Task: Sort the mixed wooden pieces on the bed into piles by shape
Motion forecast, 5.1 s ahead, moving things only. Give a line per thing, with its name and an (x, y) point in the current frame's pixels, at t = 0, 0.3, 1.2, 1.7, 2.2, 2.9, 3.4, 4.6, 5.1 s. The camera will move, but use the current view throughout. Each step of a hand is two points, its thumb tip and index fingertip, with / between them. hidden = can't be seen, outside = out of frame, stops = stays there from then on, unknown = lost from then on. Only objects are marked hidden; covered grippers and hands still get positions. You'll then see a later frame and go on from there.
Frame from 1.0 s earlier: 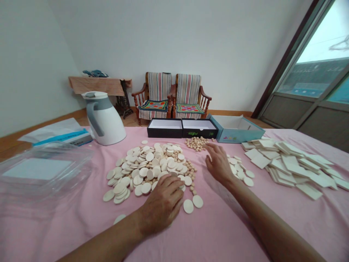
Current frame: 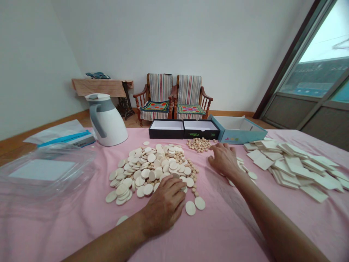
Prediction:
right hand: (212, 156)/(210, 151) (190, 163)/(187, 160) (208, 154)/(205, 154) (203, 158)/(197, 156) (192, 163)/(189, 163) (194, 163)/(191, 163) (207, 149)/(202, 146) (202, 168)/(195, 169) (201, 156)/(197, 155)

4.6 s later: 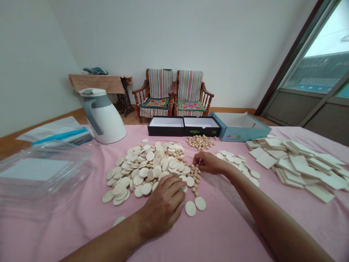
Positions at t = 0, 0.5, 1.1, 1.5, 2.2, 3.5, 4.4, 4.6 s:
right hand: (203, 167)/(195, 167) (202, 154)/(197, 153) (200, 164)/(197, 163) (212, 147)/(209, 143) (203, 160)/(200, 161) (204, 175)/(200, 168) (202, 169)/(199, 169) (204, 172)/(200, 172)

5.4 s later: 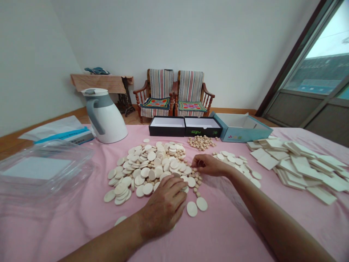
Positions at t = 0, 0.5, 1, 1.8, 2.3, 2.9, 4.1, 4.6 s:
small wooden bead: (195, 169) (199, 161) hidden hidden hidden hidden hidden hidden
left hand: (186, 202)/(191, 199) (186, 202)/(191, 199) (186, 202)/(191, 200) (187, 202)/(191, 199) (186, 202)/(191, 200) (186, 202)/(190, 200) (187, 201)/(190, 201) (184, 195)/(189, 193)
right hand: (201, 170)/(194, 169) (202, 162)/(200, 162) (195, 168)/(189, 166) (195, 161)/(184, 151) (196, 156)/(190, 153) (203, 152)/(197, 149) (202, 153)/(198, 152) (202, 157)/(196, 154)

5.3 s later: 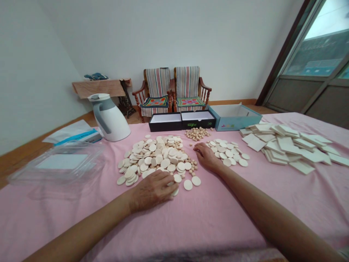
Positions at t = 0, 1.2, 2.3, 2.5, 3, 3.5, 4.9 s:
small wooden bead: hidden hidden (191, 188) (191, 188) (196, 150) hidden hidden
left hand: (175, 195)/(179, 188) (200, 177)/(199, 174) (172, 164)/(176, 162) stops
right hand: (199, 153)/(194, 152) (198, 152)/(193, 151) (201, 135)/(197, 133) (190, 156)/(190, 159) (202, 150)/(197, 151) (198, 154)/(194, 154) (209, 139)/(206, 140)

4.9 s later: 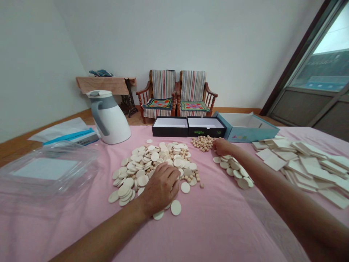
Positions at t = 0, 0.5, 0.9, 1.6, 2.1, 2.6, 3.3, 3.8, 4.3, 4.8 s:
right hand: (218, 150)/(215, 151) (202, 169)/(195, 165) (201, 167)/(198, 166) (198, 174)/(198, 174) (202, 171)/(198, 169) (199, 170)/(199, 172) (207, 166)/(204, 167) (202, 183)/(198, 180) (214, 148)/(210, 147) (206, 154)/(203, 154)

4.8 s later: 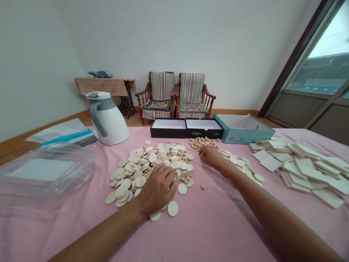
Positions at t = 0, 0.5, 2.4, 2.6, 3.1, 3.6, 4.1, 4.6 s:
left hand: (176, 181)/(180, 178) (176, 181)/(181, 178) (176, 182)/(181, 169) (177, 182)/(182, 172) stops
right hand: (203, 155)/(200, 155) (206, 151)/(203, 154) (171, 157)/(168, 166) (183, 155)/(176, 157) (204, 156)/(199, 156) (200, 167)/(197, 166) (207, 149)/(204, 147) (197, 164)/(193, 164)

